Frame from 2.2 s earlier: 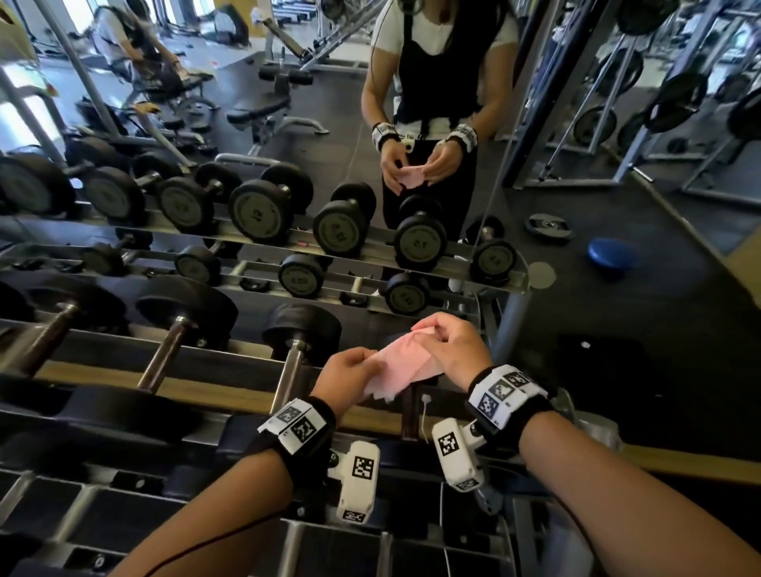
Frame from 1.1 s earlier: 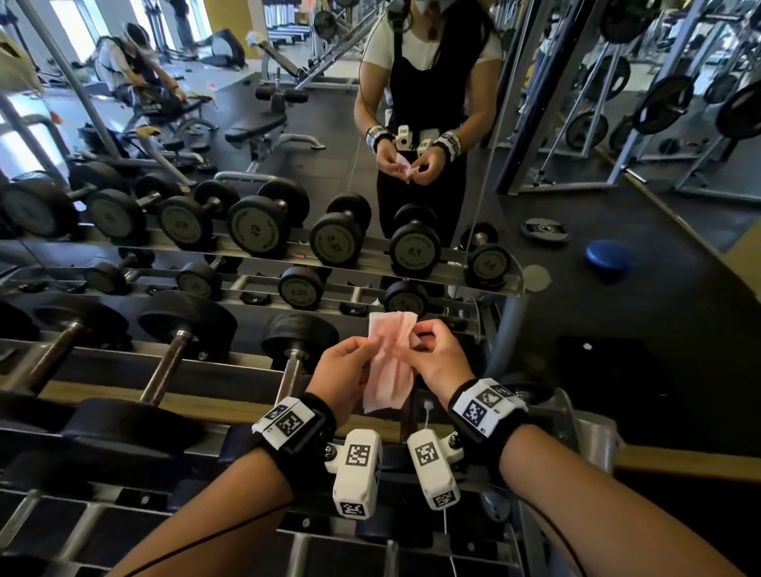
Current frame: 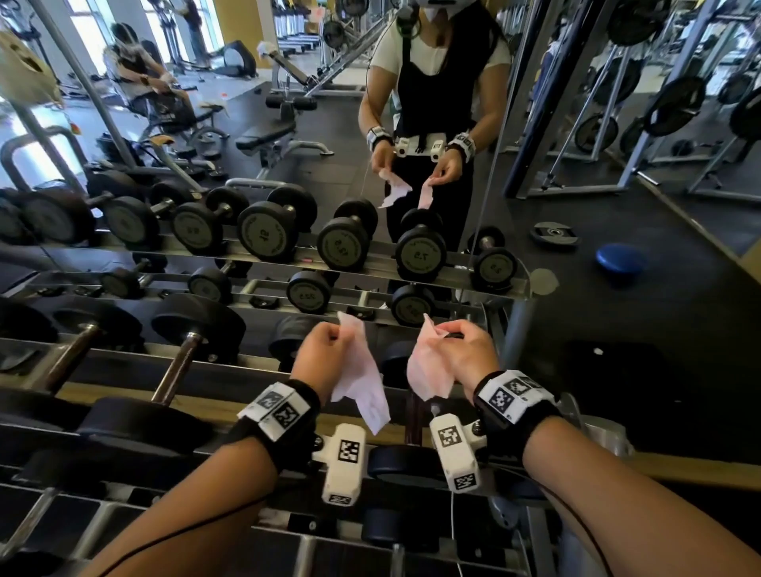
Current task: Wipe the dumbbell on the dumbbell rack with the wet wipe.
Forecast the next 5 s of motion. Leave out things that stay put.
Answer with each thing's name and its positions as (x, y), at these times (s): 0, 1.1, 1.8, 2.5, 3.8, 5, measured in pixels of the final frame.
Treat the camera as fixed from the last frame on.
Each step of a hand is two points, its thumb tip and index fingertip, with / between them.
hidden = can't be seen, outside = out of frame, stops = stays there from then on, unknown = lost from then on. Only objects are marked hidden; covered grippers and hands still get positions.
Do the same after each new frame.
pale pink wet wipe: (360, 371) (389, 373) (410, 374) (413, 402) (414, 388) (411, 420)
left hand: (348, 332)/(351, 339) (384, 363)/(380, 324) (403, 369)/(400, 366) (399, 392)/(393, 374) (406, 443)/(393, 432) (401, 452)/(380, 440)
right hand: (425, 339)/(432, 332) (408, 377)/(408, 327) (404, 343)/(404, 314) (414, 399)/(415, 385) (429, 401)/(410, 398) (423, 452)/(405, 434)

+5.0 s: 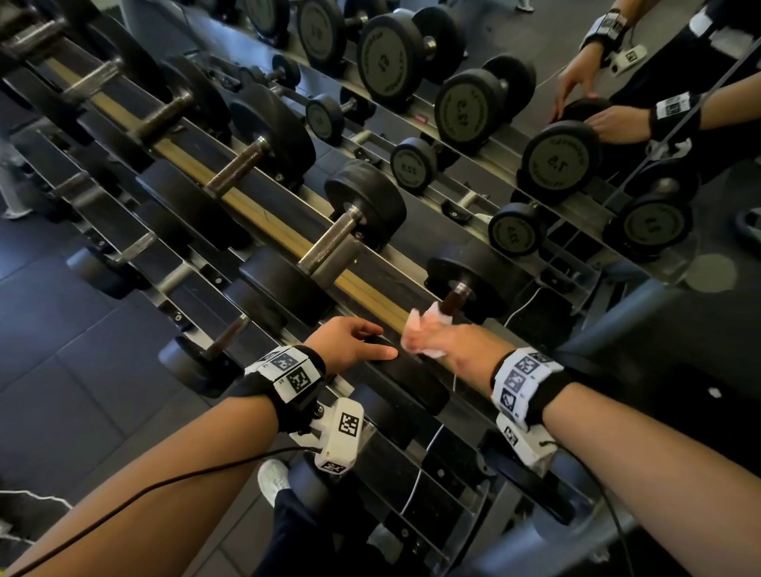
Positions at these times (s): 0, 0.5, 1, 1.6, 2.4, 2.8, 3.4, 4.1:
pale pink wet wipe: (426, 331) (432, 331) (441, 345) (457, 328) (436, 357) (464, 314) (482, 324) (447, 351)
left hand: (394, 354)/(385, 332) (395, 355)/(387, 336) (410, 360)/(387, 332) (411, 362)/(391, 339) (405, 363)/(392, 337) (408, 362)/(392, 335) (409, 362)/(392, 336) (410, 362)/(394, 344)
right hand: (419, 367)/(413, 341) (447, 352)/(414, 337) (430, 377)/(419, 369) (449, 334)/(439, 316) (429, 365)/(413, 359) (455, 326)/(444, 312) (490, 328)/(479, 308) (441, 350)/(433, 352)

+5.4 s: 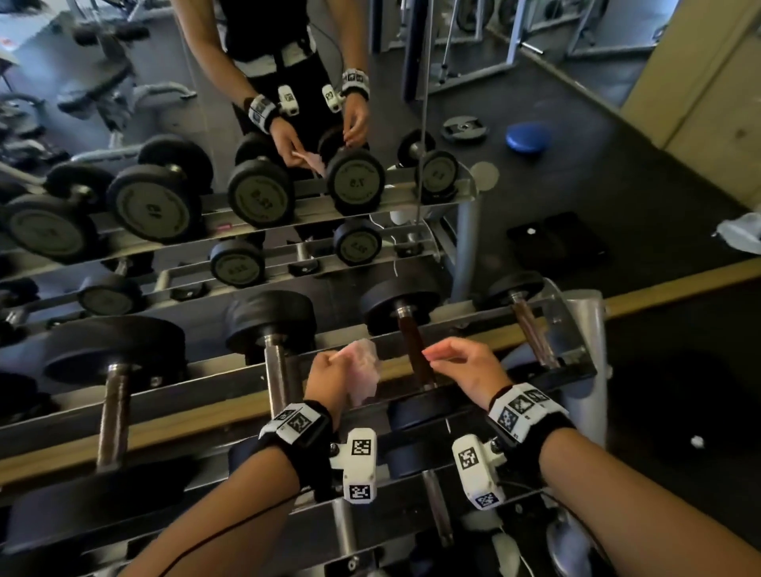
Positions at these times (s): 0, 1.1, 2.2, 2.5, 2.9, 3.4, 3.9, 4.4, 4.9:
pale pink wet wipe: (360, 370) (400, 354) (393, 366) (396, 328) (406, 378) (402, 342) (371, 361) (403, 367) (412, 350)
left hand: (353, 360)/(355, 360) (399, 345)/(407, 336) (392, 362)/(402, 354) (398, 333)/(402, 324) (418, 376)/(425, 385) (412, 356)/(422, 343) (373, 349)/(376, 339) (402, 363)/(411, 355) (405, 348)/(413, 342)
right hand: (430, 369)/(424, 357) (455, 388)/(448, 377) stops

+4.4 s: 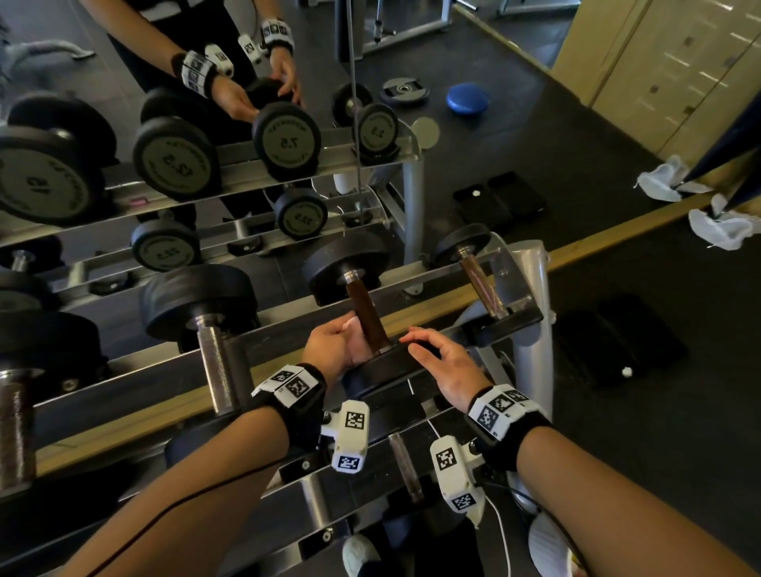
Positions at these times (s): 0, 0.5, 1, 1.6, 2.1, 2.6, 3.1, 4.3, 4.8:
pale pink wet wipe: (356, 334) (363, 315) (362, 323) (353, 333) (389, 302) (448, 273) (466, 270) (477, 279) (472, 275)
left hand: (354, 329)/(362, 321) (355, 314)/(364, 307) (352, 321)/(369, 312) (348, 331)/(374, 317) (371, 295)/(374, 279) (449, 269)/(443, 255) (470, 265)/(478, 255) (486, 297)/(475, 290) (475, 295)/(481, 279)
right hand: (410, 349)/(401, 341) (410, 348)/(401, 342) (411, 348)/(404, 344) (412, 348)/(404, 344) (416, 342)/(407, 340) (523, 291)/(520, 278) (533, 300)/(520, 305) (526, 309)/(523, 303) (521, 318)/(524, 299)

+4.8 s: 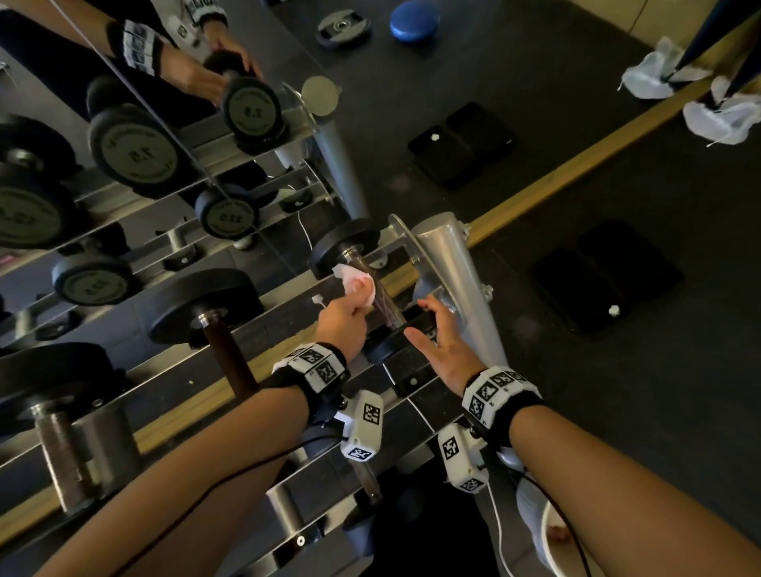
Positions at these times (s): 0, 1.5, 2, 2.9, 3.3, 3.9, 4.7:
pale pink wet wipe: (356, 283) (358, 276) (386, 289) (387, 287) (384, 288) (398, 296) (371, 260)
left hand: (359, 308)/(370, 285) (351, 277)/(368, 263) (378, 308)/(405, 291) (381, 303)/(398, 299) (383, 290)/(393, 290) (380, 325)/(413, 314) (351, 280)/(375, 279)
right hand: (406, 332)/(417, 303) (392, 337)/(430, 301) (390, 339)/(433, 302) stops

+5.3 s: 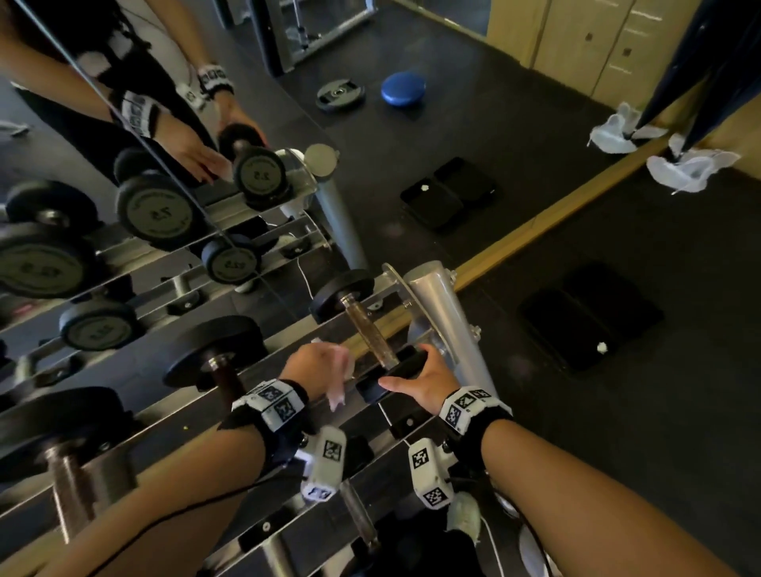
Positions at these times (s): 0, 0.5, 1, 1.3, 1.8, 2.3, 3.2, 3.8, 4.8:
pale pink wet wipe: (337, 370) (352, 335) (350, 342) (363, 354) (358, 343) (353, 335) (363, 356) (365, 356) (372, 340)
left hand: (345, 360)/(347, 361) (353, 329)/(359, 321) (346, 334)/(348, 324) (361, 342)/(374, 339) (357, 339)/(366, 329) (356, 334)/(364, 321) (364, 356)/(348, 335) (365, 363)/(376, 340) (386, 374)/(392, 353)
right hand: (379, 384)/(416, 348) (383, 383)/(419, 347) (385, 381)/(419, 342) (389, 380)/(419, 344) stops

